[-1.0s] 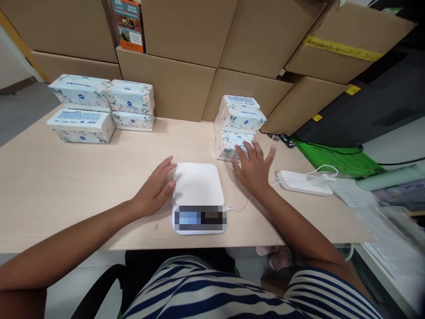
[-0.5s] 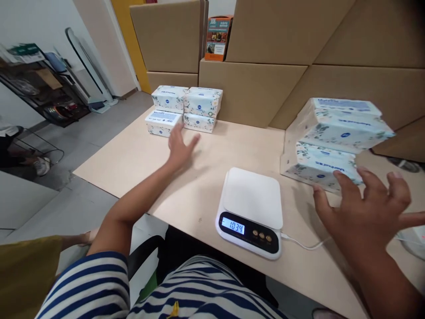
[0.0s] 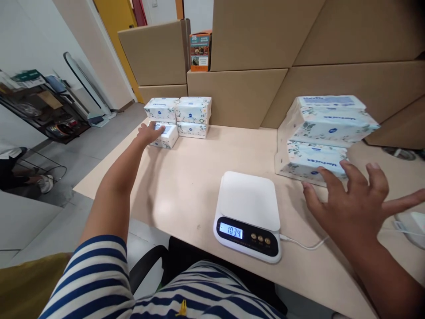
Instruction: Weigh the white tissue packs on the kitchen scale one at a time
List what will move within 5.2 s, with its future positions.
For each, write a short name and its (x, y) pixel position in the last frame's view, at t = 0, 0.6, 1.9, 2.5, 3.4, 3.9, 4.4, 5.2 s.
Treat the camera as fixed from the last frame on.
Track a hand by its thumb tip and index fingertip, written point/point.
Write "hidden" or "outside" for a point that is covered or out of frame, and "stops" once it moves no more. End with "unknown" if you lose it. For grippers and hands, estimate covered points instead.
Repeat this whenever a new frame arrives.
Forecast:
white Manhua tissue pack: (164, 135) (182, 169) (262, 189) (265, 186) (265, 186) (265, 186) (265, 186) (324, 157)
left hand: (166, 127)/(155, 123) (180, 162)/(173, 150) (249, 214)/(239, 153) (206, 158)/(216, 150) (209, 164)/(217, 149) (209, 167)/(218, 150) (211, 169)/(220, 151) (230, 195)/(227, 158)
right hand: (307, 183)/(311, 176) (299, 188)/(309, 176) (271, 204)/(278, 163) (349, 222)/(367, 166) (332, 232)/(347, 174) (345, 225)/(349, 174) (337, 227)/(347, 173) (318, 188)/outside

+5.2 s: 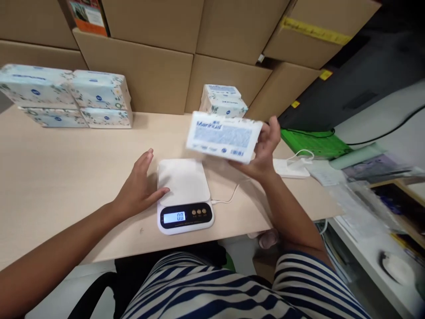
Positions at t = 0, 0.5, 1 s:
white Manhua tissue pack: (223, 138) (230, 125) (226, 123)
right hand: (225, 163)/(270, 117) (234, 137)/(252, 111) (225, 141)/(231, 122)

